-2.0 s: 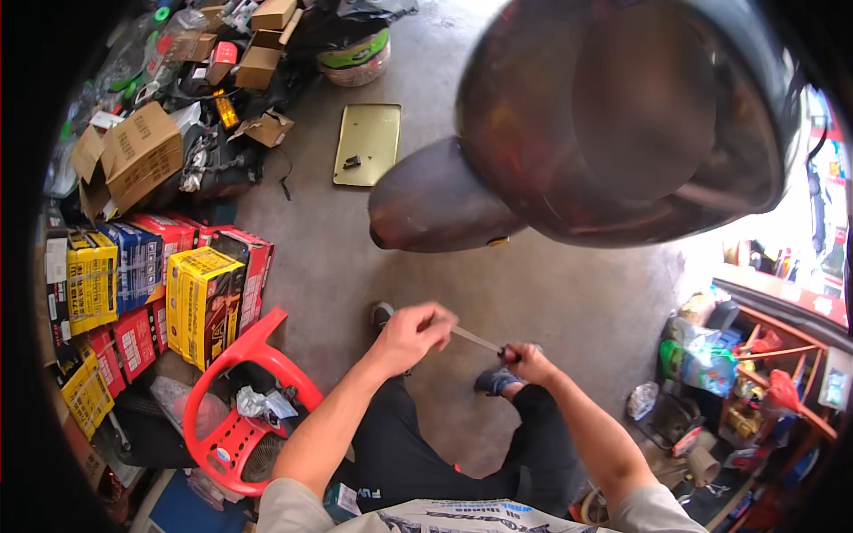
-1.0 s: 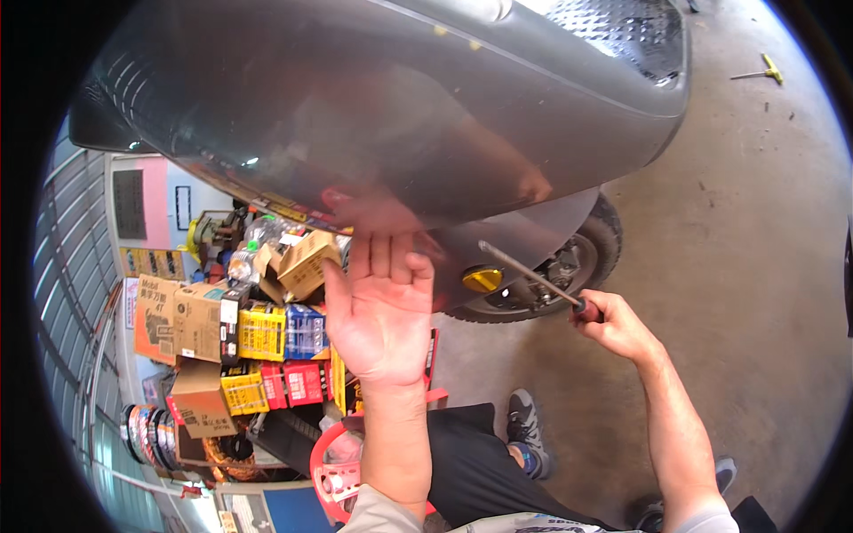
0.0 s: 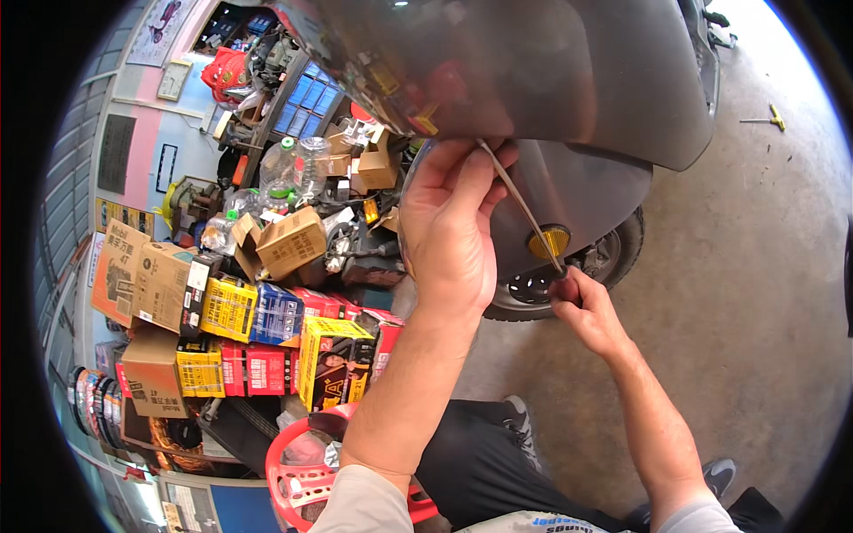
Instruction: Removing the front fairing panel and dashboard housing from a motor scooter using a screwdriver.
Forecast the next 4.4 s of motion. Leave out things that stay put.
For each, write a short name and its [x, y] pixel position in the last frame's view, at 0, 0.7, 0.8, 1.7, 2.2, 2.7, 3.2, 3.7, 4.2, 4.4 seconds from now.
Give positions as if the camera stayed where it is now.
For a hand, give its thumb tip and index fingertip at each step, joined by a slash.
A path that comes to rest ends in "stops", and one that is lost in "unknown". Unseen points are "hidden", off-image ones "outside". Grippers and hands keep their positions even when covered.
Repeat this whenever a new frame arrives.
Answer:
left hand: [481, 158]/[473, 133] [485, 153]/[477, 134] [484, 152]/[476, 133] [488, 153]/[480, 141] [483, 155]/[477, 140] [475, 156]/[471, 144] [499, 155]/[487, 156] [500, 148]/[494, 154] stops
right hand: [559, 305]/[559, 293] [544, 305]/[547, 287] [546, 307]/[546, 286] [583, 286]/[556, 285] [589, 289]/[564, 286] [585, 296]/[564, 287] [583, 311]/[562, 301] [588, 296]/[564, 295] stops

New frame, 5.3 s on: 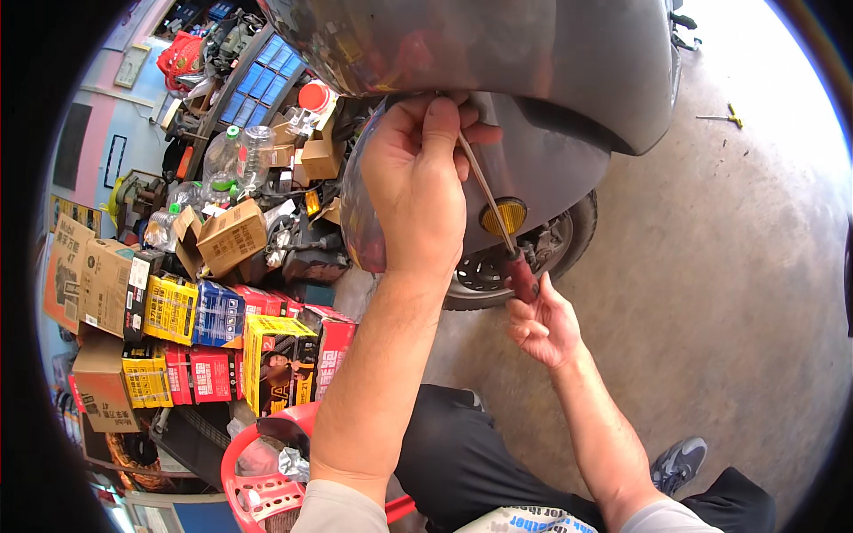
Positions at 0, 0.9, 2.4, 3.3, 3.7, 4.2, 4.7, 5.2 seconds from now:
left hand: [457, 94]/[454, 106] [456, 96]/[458, 104] [443, 96]/[446, 99] [444, 95]/[448, 100] [434, 94]/[444, 99] [430, 96]/[440, 97] [421, 99]/[431, 99] [423, 103]/[430, 98]
right hand: [550, 278]/[523, 276] [559, 286]/[533, 270] [559, 272]/[536, 258] [559, 289]/[534, 277] [548, 287]/[542, 259] [559, 299]/[537, 281] [559, 281]/[538, 268] [554, 278]/[533, 264]

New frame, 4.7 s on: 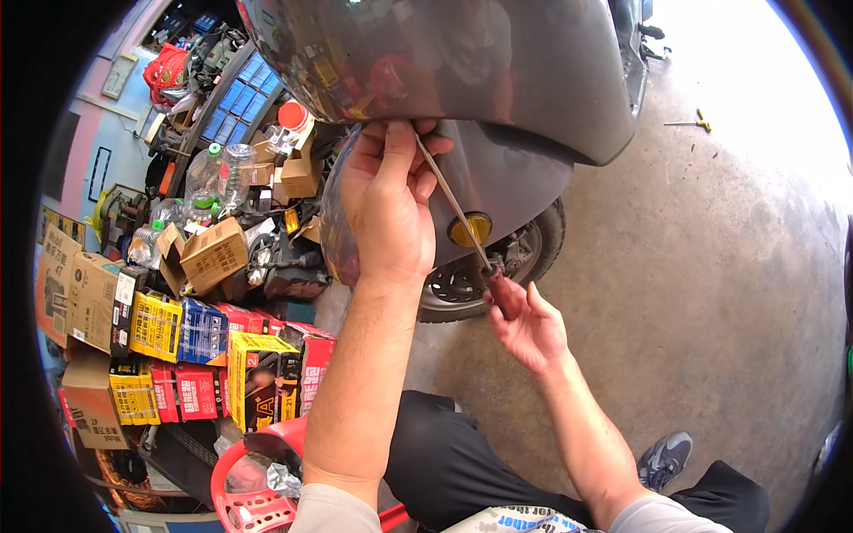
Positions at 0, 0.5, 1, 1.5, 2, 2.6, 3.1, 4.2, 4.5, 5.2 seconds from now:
long screwdriver with dark red handle: [467, 224] [468, 223] [483, 222] [510, 233] [555, 227] [390, 158] [323, 165] [441, 212] [399, 207] [434, 181]
left hand: [397, 121]/[405, 121] [398, 126]/[404, 121] [397, 120]/[411, 124] [385, 125]/[405, 128] [339, 157]/[379, 170] [327, 218]/[342, 234] [426, 332]/[434, 340] [435, 284]/[425, 265] [429, 268]/[423, 251] [421, 252]/[426, 243]
right hand: [531, 288]/[511, 277] [527, 286]/[507, 274] [534, 312]/[544, 298] [549, 322]/[549, 294] [567, 304]/[563, 288] [533, 275]/[480, 248] [354, 190]/[407, 160] [355, 200]/[363, 178] [358, 143]/[367, 146] [358, 108]/[352, 103]

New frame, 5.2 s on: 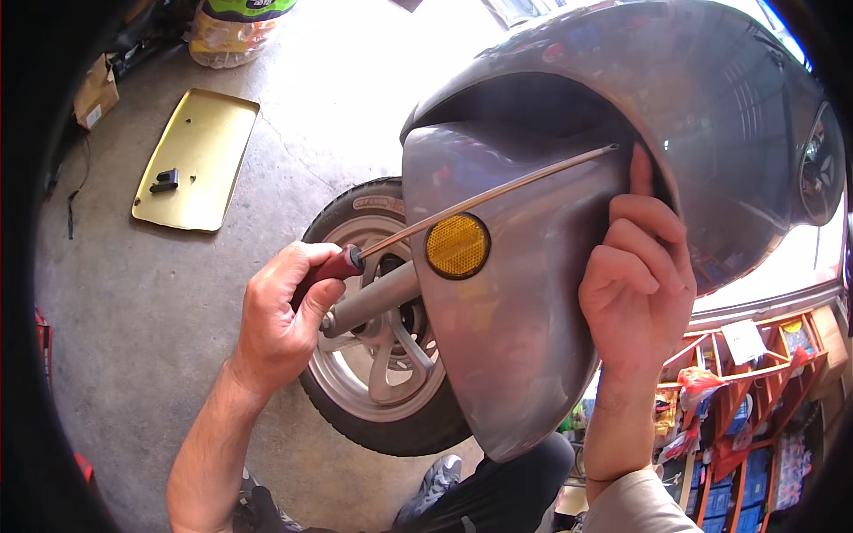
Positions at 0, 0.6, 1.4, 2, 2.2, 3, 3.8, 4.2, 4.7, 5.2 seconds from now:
long screwdriver with dark red handle: [460, 207] [474, 199] [483, 202] stops
left hand: [344, 279]/[342, 260] [359, 259]/[361, 242] [382, 261]/[379, 243] [378, 259]/[375, 242] [384, 252]/[372, 238] [379, 246]/[383, 237] [384, 247]/[382, 235] [383, 249]/[383, 238] [385, 245]/[384, 235] [397, 242]/[381, 233]
right hand: [674, 214]/[642, 148] [658, 223]/[627, 155] [658, 233]/[634, 159] [647, 228]/[627, 157] [648, 225]/[630, 154] [650, 228]/[630, 155] [650, 232]/[630, 159] [649, 239]/[630, 159] [647, 236]/[632, 159] [645, 237]/[624, 162]

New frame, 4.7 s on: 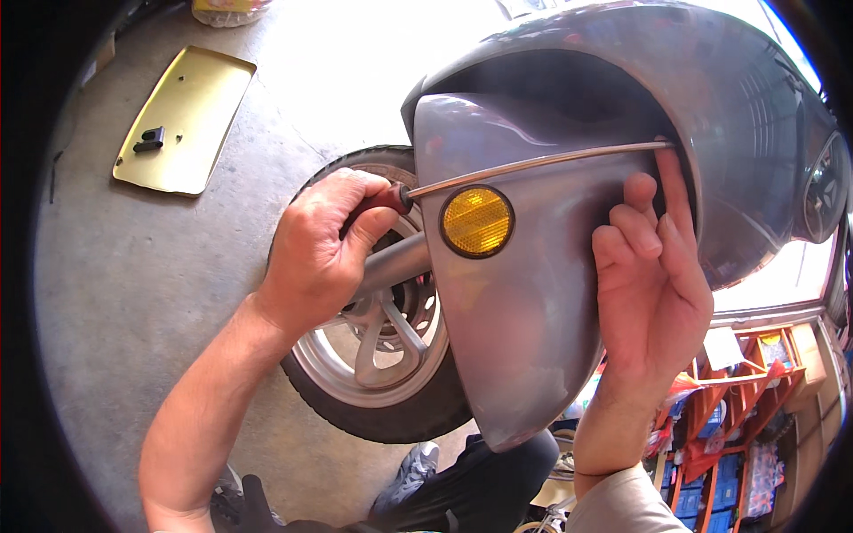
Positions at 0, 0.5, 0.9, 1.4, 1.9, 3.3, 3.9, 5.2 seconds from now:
long screwdriver with dark red handle: [500, 169] [501, 173] [509, 172] [504, 183] [504, 172] [503, 184] [504, 195] [470, 226]
left hand: [389, 213]/[387, 203] [406, 210]/[384, 202] [408, 202]/[387, 209] [400, 230]/[387, 219] [395, 244]/[387, 209] [411, 219]/[395, 206] [415, 259]/[400, 220] [371, 306]/[370, 293]
right hand: [674, 228]/[658, 153] [673, 229]/[651, 154] [665, 208]/[626, 142] [670, 209]/[629, 143] [670, 210]/[629, 141] [671, 209]/[631, 146] [658, 214]/[626, 153] [663, 190]/[630, 155]

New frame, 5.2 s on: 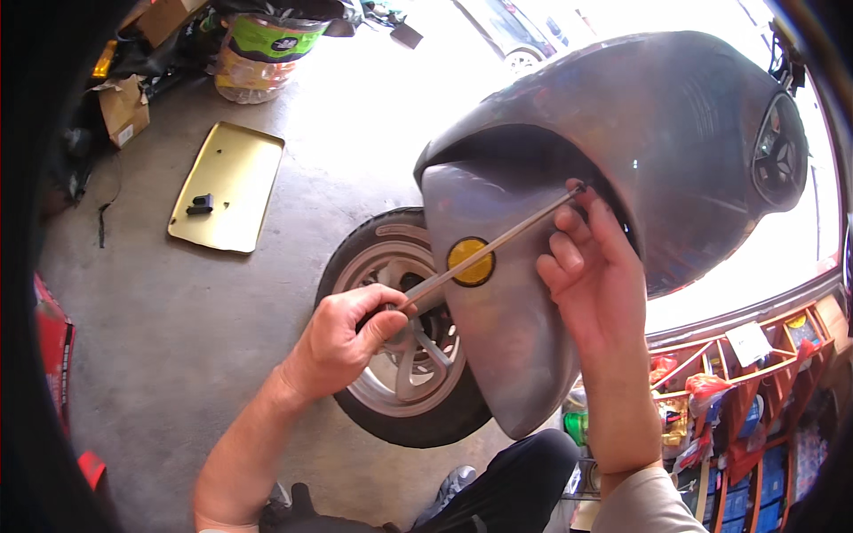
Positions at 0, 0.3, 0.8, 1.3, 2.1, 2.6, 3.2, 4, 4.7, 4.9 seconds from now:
long screwdriver with dark red handle: [473, 257] [303, 383] [222, 314] [273, 291] [294, 306] [297, 285] [529, 474] [650, 450] [649, 349] [633, 309]
small dark screw: [582, 188] [486, 181] [339, 187] [251, 200] [251, 200] hidden hidden hidden hidden hidden
left hand: [410, 316]/[408, 312] [298, 341]/[317, 341] [235, 354]/[255, 355] [304, 331]/[304, 345] [318, 344]/[320, 357] [315, 336]/[327, 360] [580, 462]/[566, 477] [659, 460]/[649, 465] [626, 328]/[621, 334] [607, 296]/[602, 302]
right hand: [602, 205]/[575, 186] [476, 157]/[464, 171] [361, 209]/[359, 212] [542, 462]/[508, 464] [607, 417]/[611, 387] [586, 394]/[602, 357] [518, 502]/[496, 490] [659, 492]/[647, 494] [669, 357]/[662, 358] [655, 308]/[650, 309]

